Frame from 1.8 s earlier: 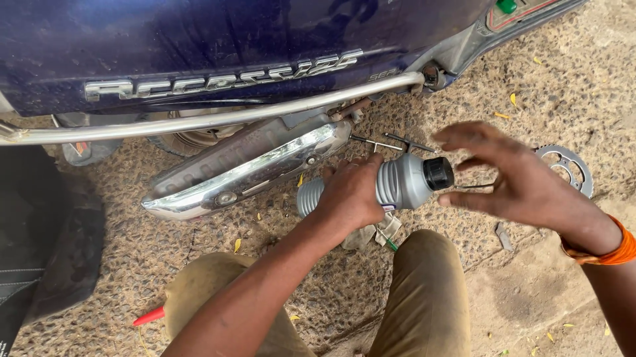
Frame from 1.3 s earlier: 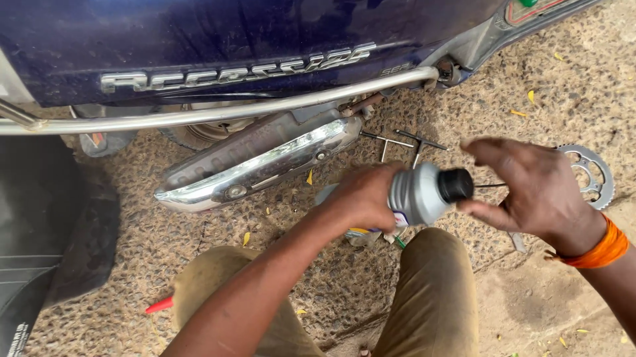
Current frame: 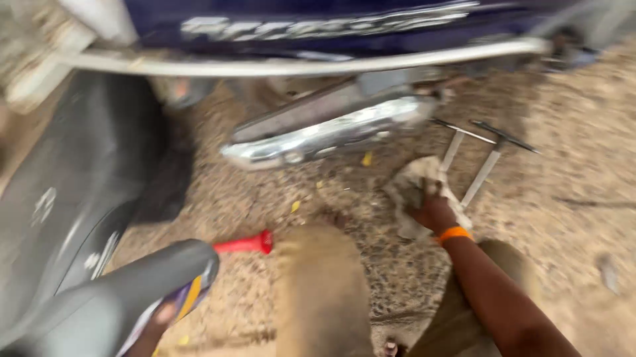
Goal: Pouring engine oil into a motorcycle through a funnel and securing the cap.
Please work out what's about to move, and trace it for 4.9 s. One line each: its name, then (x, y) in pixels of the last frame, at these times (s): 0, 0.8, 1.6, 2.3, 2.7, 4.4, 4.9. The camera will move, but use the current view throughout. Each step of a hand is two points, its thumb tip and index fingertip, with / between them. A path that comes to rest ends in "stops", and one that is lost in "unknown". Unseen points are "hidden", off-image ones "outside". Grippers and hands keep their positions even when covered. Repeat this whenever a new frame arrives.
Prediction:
grey engine oil bottle with black cap: hidden (193, 305) (215, 299) (215, 299) hidden hidden hidden
red plastic funnel: (246, 244) (246, 244) (232, 250) (192, 214) stops
dirty beige rag: (422, 193) (448, 185) (439, 224) (459, 231) (599, 249) (447, 193) (444, 181)
black oil dipstick cap: hidden hidden hidden hidden hidden outside (480, 134)
right hand: (404, 208)/(419, 176) (466, 174)/(471, 161) (428, 249)/(422, 243) (476, 221)/(483, 212) (607, 211)/outside (613, 184)/(608, 164) (463, 154)/(462, 142)

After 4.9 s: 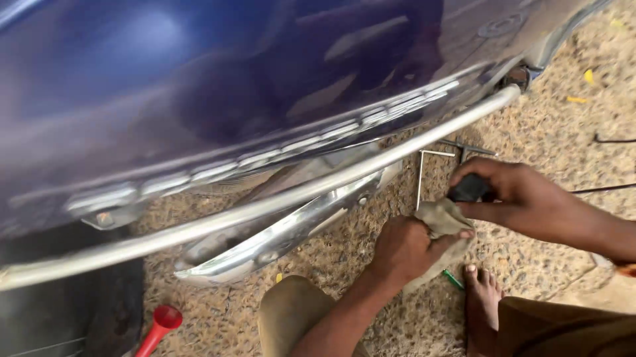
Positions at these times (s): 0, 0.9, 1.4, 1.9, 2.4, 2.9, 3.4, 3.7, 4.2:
dirty beige rag: (439, 233) (377, 247) (381, 247) (382, 246) (383, 242) (388, 242) (386, 241) (391, 238) (393, 238)
black oil dipstick cap: (469, 188) (403, 158) (395, 149) (389, 142) (407, 158) (425, 163) (422, 168) (417, 136) (389, 148)
left hand: (457, 240)/(435, 245) (392, 228)/(383, 217) (390, 232)/(384, 214) (386, 231)/(383, 212) (387, 229)/(383, 209) (393, 230)/(389, 206) (393, 233)/(388, 212) (394, 226)/(390, 214) (395, 228)/(395, 216)
right hand: (460, 215)/(452, 199) (397, 166)/(405, 152) (382, 131)/(386, 131) (387, 148)/(392, 139) (408, 169)/(416, 167) (436, 171)/(441, 175) (431, 173)/(431, 175) (418, 142)/(427, 144) (377, 145)/(381, 138)

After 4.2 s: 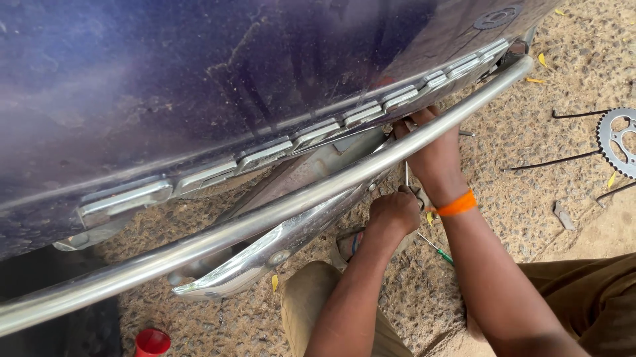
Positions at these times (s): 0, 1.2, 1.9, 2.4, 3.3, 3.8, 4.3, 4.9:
dirty beige rag: (400, 220) (396, 228) (396, 223) (410, 203) (394, 187) (391, 189) (391, 186) (389, 182)
left hand: (404, 209)/(399, 198) (401, 217)/(401, 216) (400, 209)/(398, 205) (409, 219)/(405, 211) (378, 151)/(356, 164) (372, 141)/(347, 166) (384, 134)/(363, 132) (388, 143)/(357, 141)
right hand: (396, 122)/(401, 114) (403, 115)/(408, 110) (395, 111)/(401, 112) (400, 113)/(409, 120) (392, 119)/(393, 111) (386, 115)/(387, 109) (385, 108)/(386, 102) (372, 106)/(373, 96)

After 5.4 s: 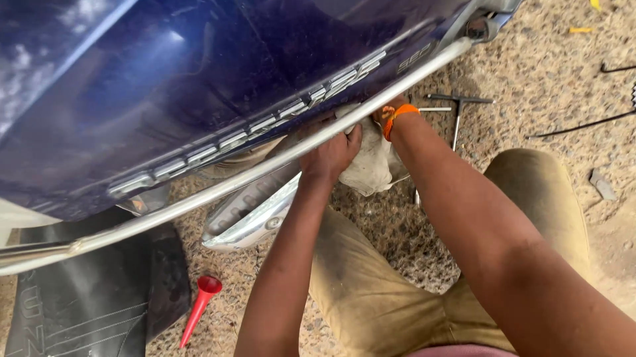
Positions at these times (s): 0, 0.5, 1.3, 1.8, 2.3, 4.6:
dirty beige rag: (370, 159) (372, 150) (376, 149) outside hidden hidden
left hand: (359, 122)/(340, 126) (356, 119)/(336, 129) (364, 130)/(350, 118) outside unknown
right hand: (350, 115)/(353, 108) (361, 97)/(352, 99) unknown

